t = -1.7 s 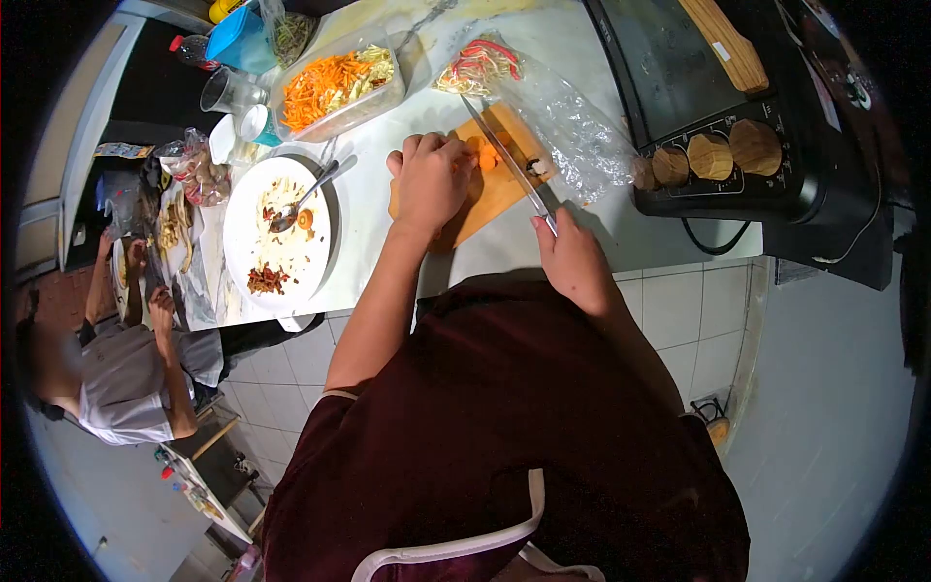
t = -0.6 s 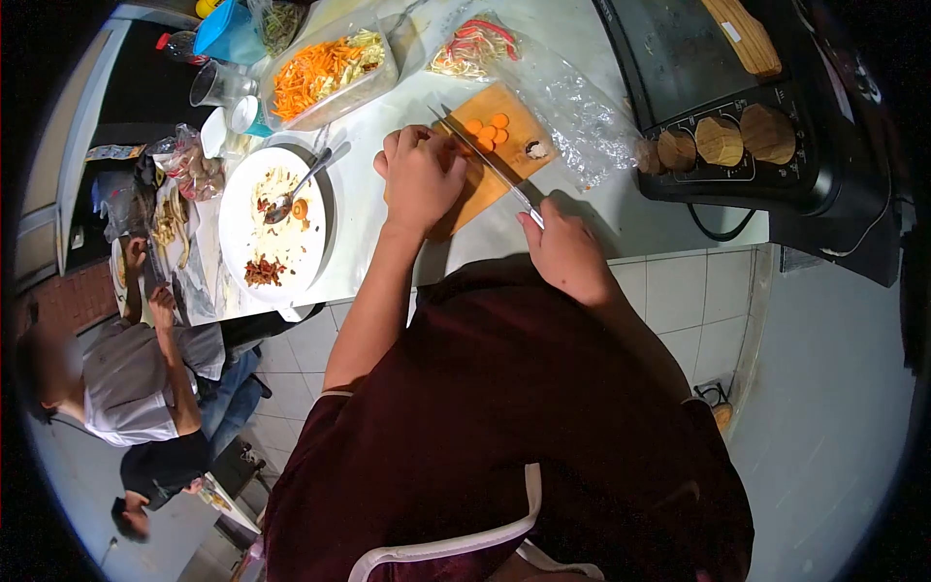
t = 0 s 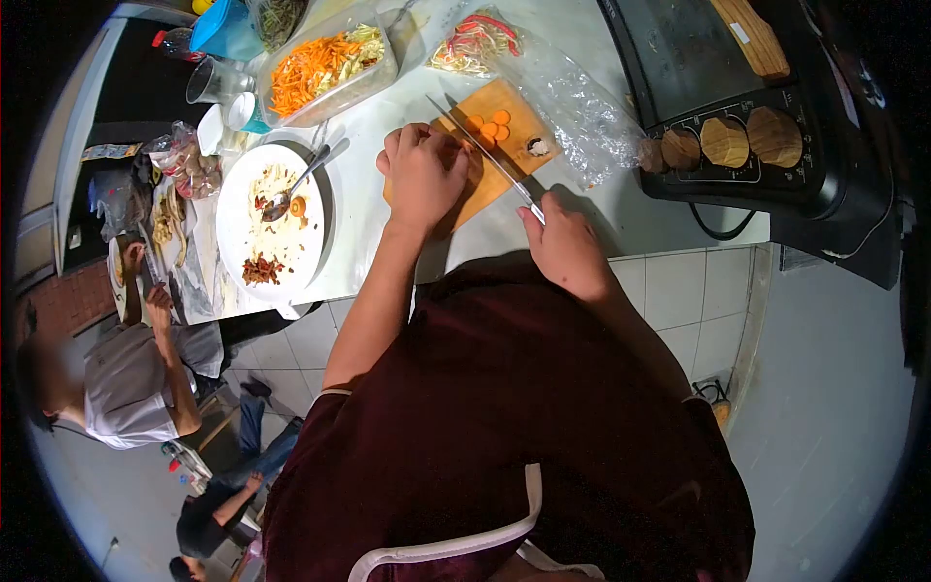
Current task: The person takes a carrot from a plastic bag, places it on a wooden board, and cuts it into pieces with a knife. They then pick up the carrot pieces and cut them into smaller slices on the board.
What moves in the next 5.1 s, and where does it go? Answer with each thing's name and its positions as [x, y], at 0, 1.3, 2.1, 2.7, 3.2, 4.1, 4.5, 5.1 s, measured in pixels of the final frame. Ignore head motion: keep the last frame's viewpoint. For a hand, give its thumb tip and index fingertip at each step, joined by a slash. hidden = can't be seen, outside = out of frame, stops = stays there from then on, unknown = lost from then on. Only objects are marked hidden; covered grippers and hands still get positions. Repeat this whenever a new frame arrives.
left hand: [462, 152]/[453, 143] [464, 150]/[454, 147] [461, 152]/[458, 145] [459, 153]/[457, 146] [460, 153]/[458, 146] [439, 157]/[438, 136] [439, 151]/[435, 140] [448, 161]/[441, 153]

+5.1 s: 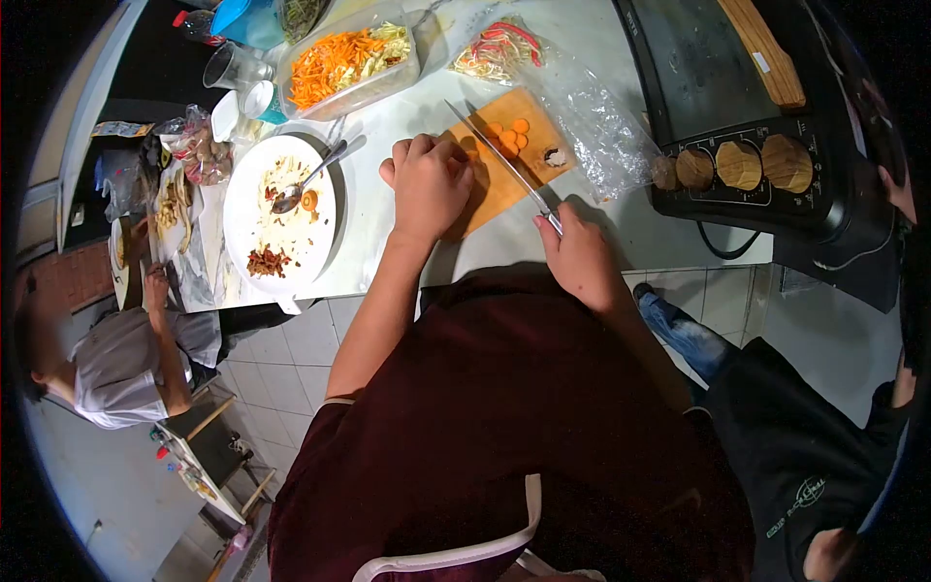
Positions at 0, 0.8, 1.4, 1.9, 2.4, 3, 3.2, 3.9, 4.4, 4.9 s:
kitchen knife: [509, 167] [510, 165] [508, 167] [500, 169] [499, 168] [495, 167] [494, 167] [492, 170] [487, 167] [506, 181]
right hand: [539, 217]/[560, 221] [539, 213]/[561, 220] [536, 214]/[558, 220] [528, 215]/[548, 222] [529, 215]/[549, 221] [526, 216]/[547, 219] [525, 215]/[546, 221] [523, 219]/[542, 223] [520, 216]/[541, 219] [539, 228]/[557, 232]

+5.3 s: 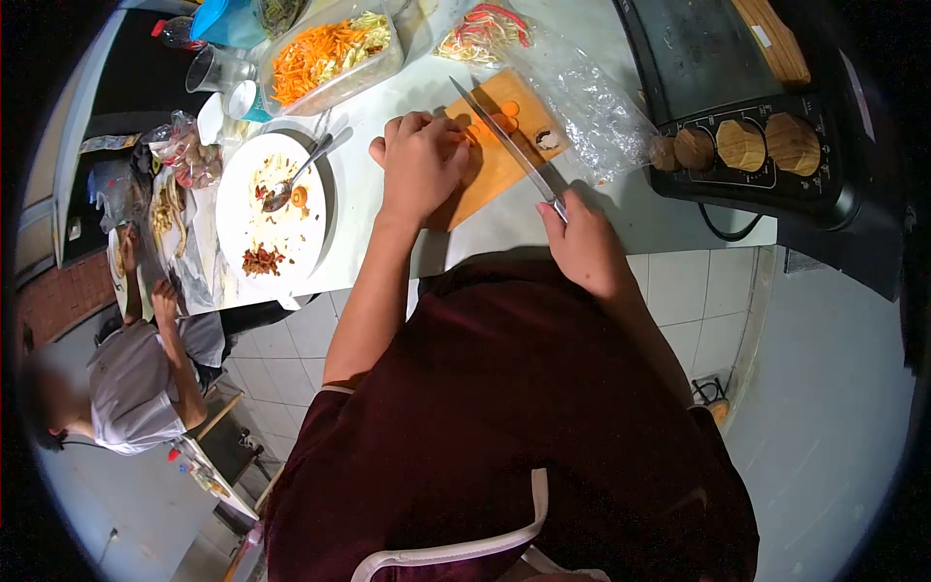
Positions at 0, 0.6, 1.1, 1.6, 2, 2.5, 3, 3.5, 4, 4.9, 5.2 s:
kitchen knife: [512, 148] [511, 149] [507, 153] [510, 152] [509, 162] [494, 167] [466, 143] [449, 149] [432, 177] stops
large carrot piece: hidden hidden hidden hidden [422, 181] [422, 181] [420, 172] [387, 180] [369, 195] [378, 169] [385, 157]
small round carrot piece: hidden hidden [452, 183] [452, 183] [452, 183] [452, 183] [452, 183] [452, 183] [450, 184] [394, 147] [395, 133]
left hand: [461, 147]/[453, 128] [463, 139]/[454, 130] [451, 128]/[446, 127] [450, 153]/[449, 138] [428, 131]/[420, 126] [401, 134]/[393, 129] [429, 180]/[405, 180] [391, 173]/[378, 181] [371, 186]/[369, 192] [394, 184]/[374, 160] [404, 177]/[383, 151]
right hand: [542, 202]/[563, 208] [541, 200]/[562, 206] [538, 200]/[560, 205] [539, 197]/[561, 203] [539, 202]/[560, 206] [533, 201]/[556, 204] [531, 185]/[549, 177] [522, 181]/[533, 158] [452, 196]/[453, 171] [393, 164]/[390, 139] [392, 153]/[387, 123]

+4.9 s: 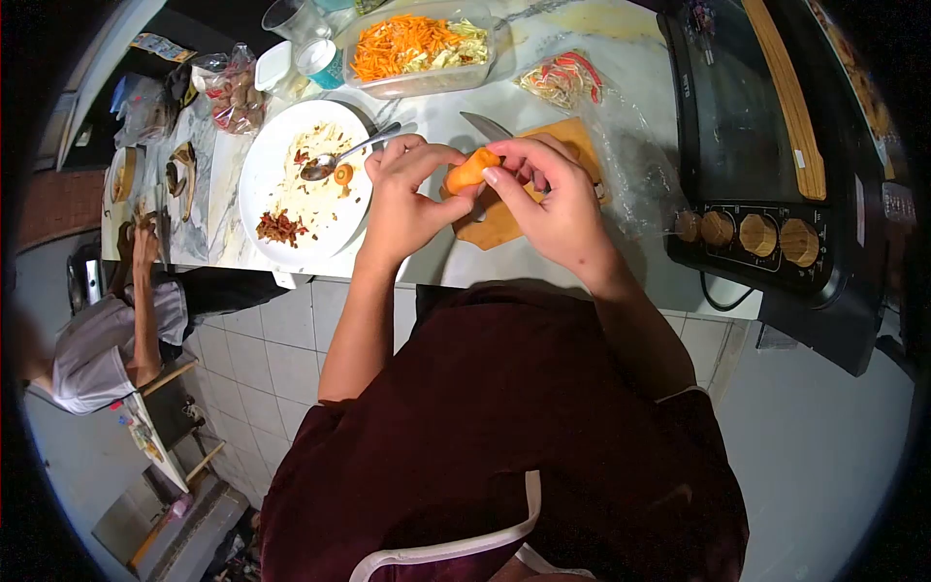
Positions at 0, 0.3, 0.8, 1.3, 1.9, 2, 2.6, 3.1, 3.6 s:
large carrot piece: [468, 173] [483, 165] [450, 146] [418, 123] [412, 114] [413, 111] [394, 111] [400, 113] [441, 107]
small round carrot piece: [490, 159] [500, 146] [548, 145] [555, 166] [563, 168] [566, 166] hidden hidden hidden
left hand: [470, 191]/[459, 163] [484, 188]/[473, 158] [434, 135]/[451, 129] [394, 107]/[421, 120] [386, 104]/[414, 119] [386, 104]/[415, 118] [381, 100]/[389, 98] [418, 121]/[391, 105] [453, 121]/[429, 99]
right hand: [492, 174]/[496, 151] [500, 164]/[502, 136] [531, 146]/[533, 132] [537, 166]/[538, 151] [562, 170]/[563, 155] [565, 169]/[565, 155] [571, 169]/[569, 154] [582, 175]/[580, 164] [600, 198]/[599, 193]

